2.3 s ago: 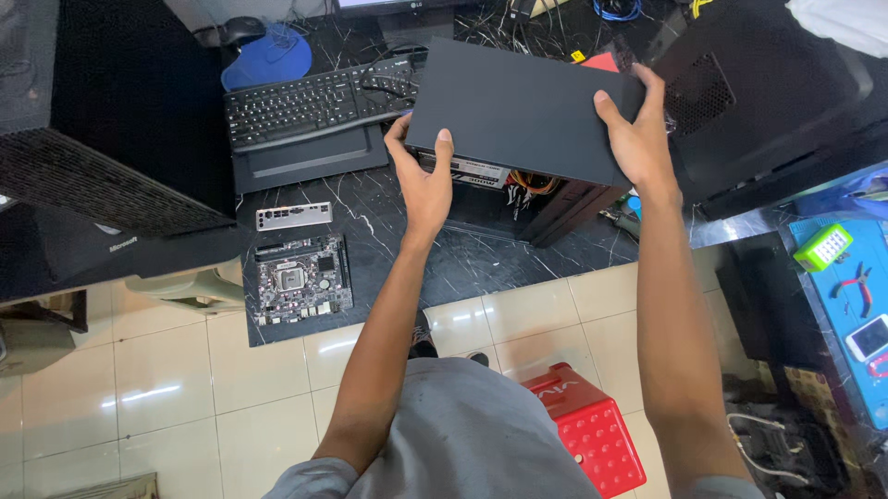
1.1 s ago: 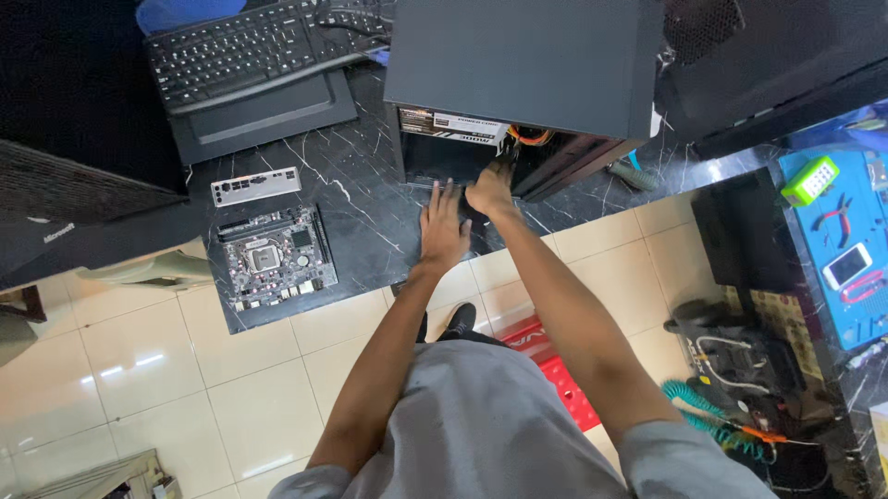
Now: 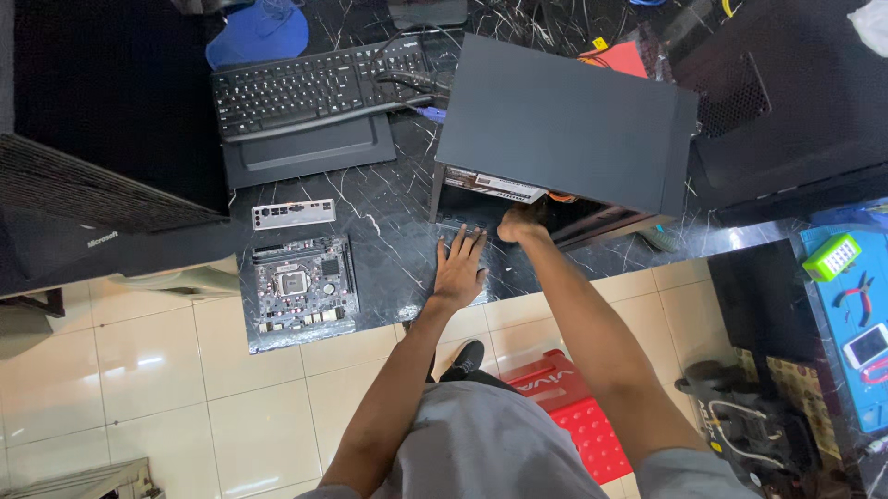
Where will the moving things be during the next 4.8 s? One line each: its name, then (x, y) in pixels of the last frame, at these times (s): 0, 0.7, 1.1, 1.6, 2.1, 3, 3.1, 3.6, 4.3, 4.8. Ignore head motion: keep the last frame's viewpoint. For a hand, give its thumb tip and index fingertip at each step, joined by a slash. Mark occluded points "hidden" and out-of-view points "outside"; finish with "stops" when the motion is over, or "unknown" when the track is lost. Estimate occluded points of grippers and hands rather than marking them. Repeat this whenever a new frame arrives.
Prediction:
left hand: (490, 274)/(490, 233) (489, 275)/(488, 234) (487, 278)/(486, 236) (464, 307)/(461, 278) (441, 328)/(452, 304) (384, 153)/(391, 138) (399, 97)/(395, 56) (440, 92)/(444, 65) (441, 91)/(443, 72) (442, 92)/(442, 73)
right hand: (494, 228)/(518, 210) (492, 224)/(525, 194) (481, 266)/(496, 230) (489, 285)/(495, 306) (497, 299)/(500, 329) (389, 178)/(391, 176) (407, 74)/(414, 68) (468, 34)/(496, 66) (468, 35)/(502, 87) (468, 35)/(499, 90)

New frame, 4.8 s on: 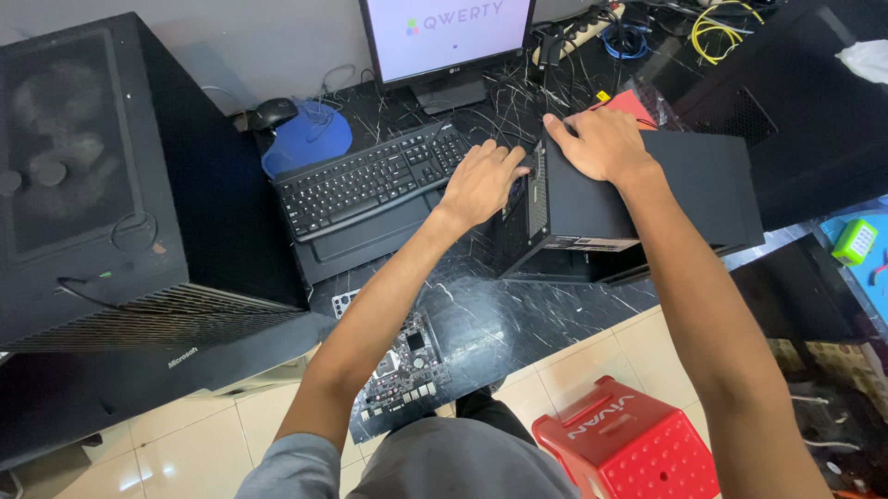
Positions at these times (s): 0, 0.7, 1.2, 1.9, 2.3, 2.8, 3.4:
dark grey computer case: (635, 201) (637, 201) (638, 201) (642, 178) (641, 172) (645, 187) (638, 199)
left hand: (532, 174)/(525, 157) (531, 171)/(522, 165) (529, 184)/(529, 145) (558, 210)/(535, 173) (556, 197)/(535, 162) (555, 238)/(535, 194) (506, 154)/(507, 155)
right hand: (549, 125)/(575, 162) (547, 123)/(581, 162) (547, 123)/(576, 160) (535, 92)/(565, 98) (537, 77)/(578, 114) (546, 111)/(571, 143) (550, 111)/(568, 152)

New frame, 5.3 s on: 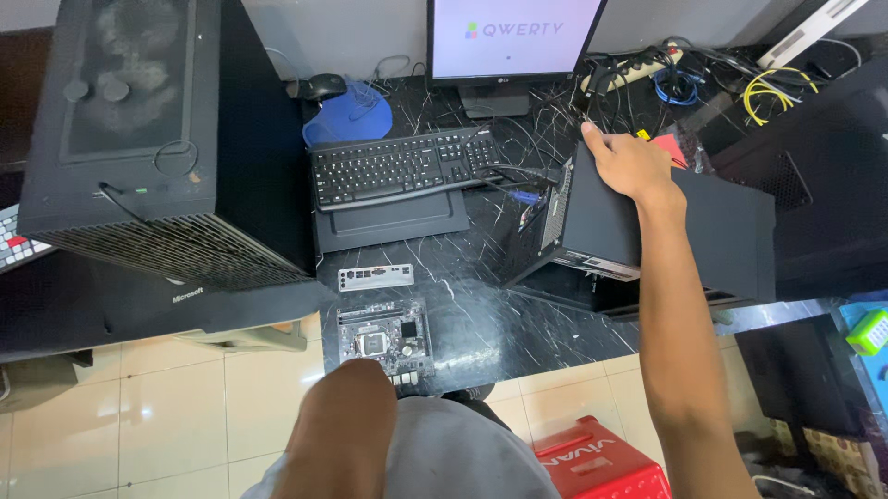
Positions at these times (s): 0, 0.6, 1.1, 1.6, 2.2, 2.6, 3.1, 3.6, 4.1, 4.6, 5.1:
right hand: (587, 134)/(593, 166) (589, 132)/(603, 180) (588, 134)/(605, 183) (588, 136)/(603, 180) (591, 136)/(594, 165) stops

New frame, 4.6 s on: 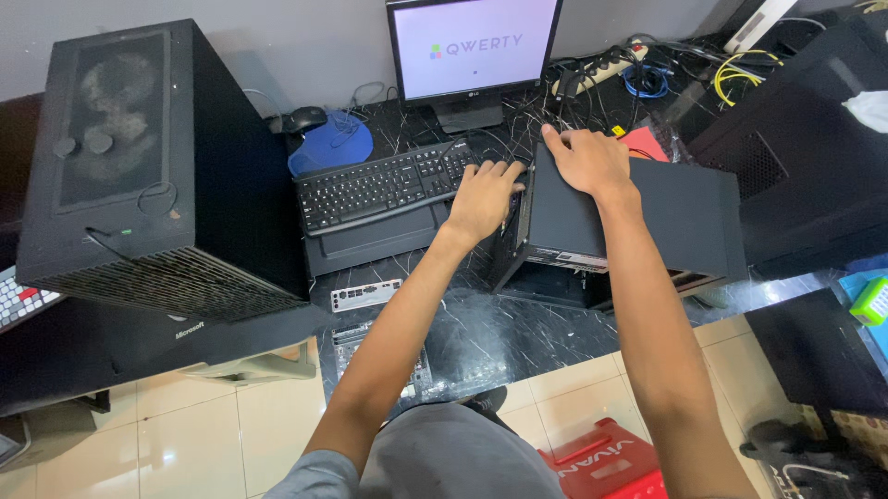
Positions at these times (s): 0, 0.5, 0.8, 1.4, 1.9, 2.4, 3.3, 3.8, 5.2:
thin black USB cable: hidden hidden (505, 214) (478, 202) (378, 232) (414, 229) stops
left hand: (524, 200)/(524, 172) (500, 200)/(500, 203) (501, 180)/(497, 187) (487, 184)/(484, 186) (389, 228)/(393, 226) (493, 211)/(486, 215) (507, 185)/(504, 191) (511, 181)/(509, 186) (494, 201)/(489, 196)

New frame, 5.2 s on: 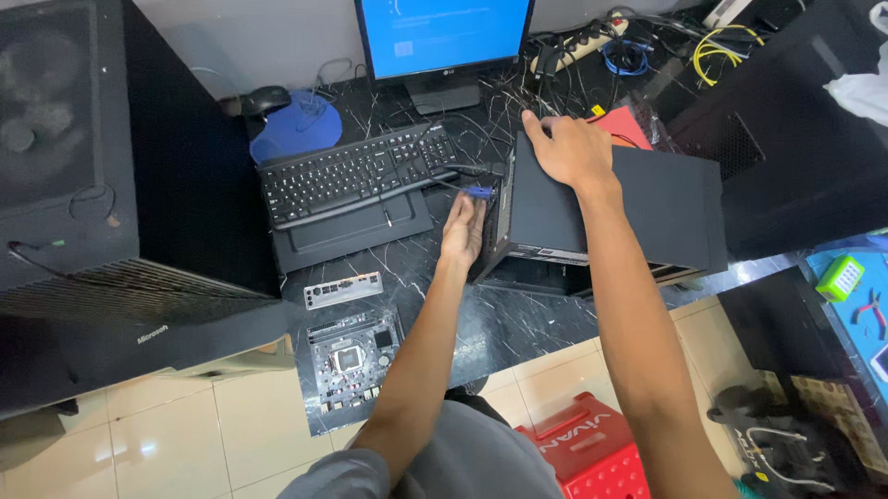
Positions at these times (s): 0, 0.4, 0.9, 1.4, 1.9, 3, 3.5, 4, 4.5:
dark grey computer case: (605, 216) (605, 215) (605, 212) (603, 213) (604, 214) (602, 217) (603, 223) (604, 222) (586, 221)
VGA cable with blue plug: (479, 191) (479, 191) (479, 191) (479, 191) (479, 191) (478, 192) (443, 205) (453, 228) (453, 228)
black power cable: (488, 171) (488, 171) (486, 166) (441, 168) stops
left hand: (470, 188)/(465, 182) (455, 185)/(460, 195) (489, 161)/(487, 156) (421, 162)/(424, 158) (435, 218)/(430, 233) (465, 183)/(470, 176) (432, 187)/(438, 181) (453, 244)/(455, 243) (499, 313)/(459, 263)
right hand: (527, 121)/(536, 148) (527, 121)/(536, 147) (525, 120)/(534, 146) (529, 120)/(540, 143) (530, 120)/(538, 142) (526, 120)/(536, 147) (525, 115)/(535, 149) (523, 116)/(538, 152) (672, 277)/(720, 279)

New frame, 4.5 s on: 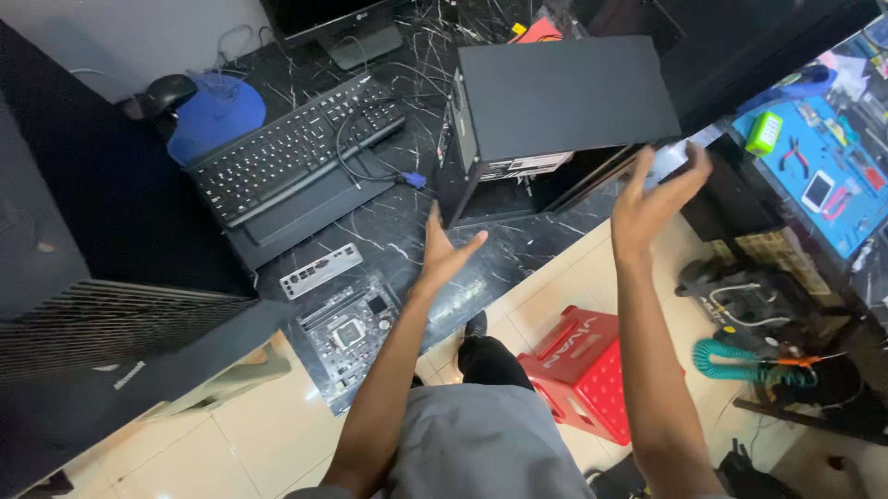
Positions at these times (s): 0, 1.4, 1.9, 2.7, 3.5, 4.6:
dark grey computer case: (555, 122) (537, 158) (533, 142) (543, 152) (543, 152) (529, 165)
green-handled screwdriver: hidden hidden (585, 136) (585, 136) (579, 136) (605, 268)
left hand: (489, 242)/(436, 208) (481, 224)/(462, 217) (487, 201)/(467, 198) (634, 201)/(637, 185) (593, 230)/(594, 191) (577, 221)/(573, 206)
right hand: (647, 152)/(690, 139) (549, 118)/(571, 67) (560, 92)/(566, 71) (633, 180)/(634, 164) (594, 140)/(596, 114) (623, 277)/(618, 263)

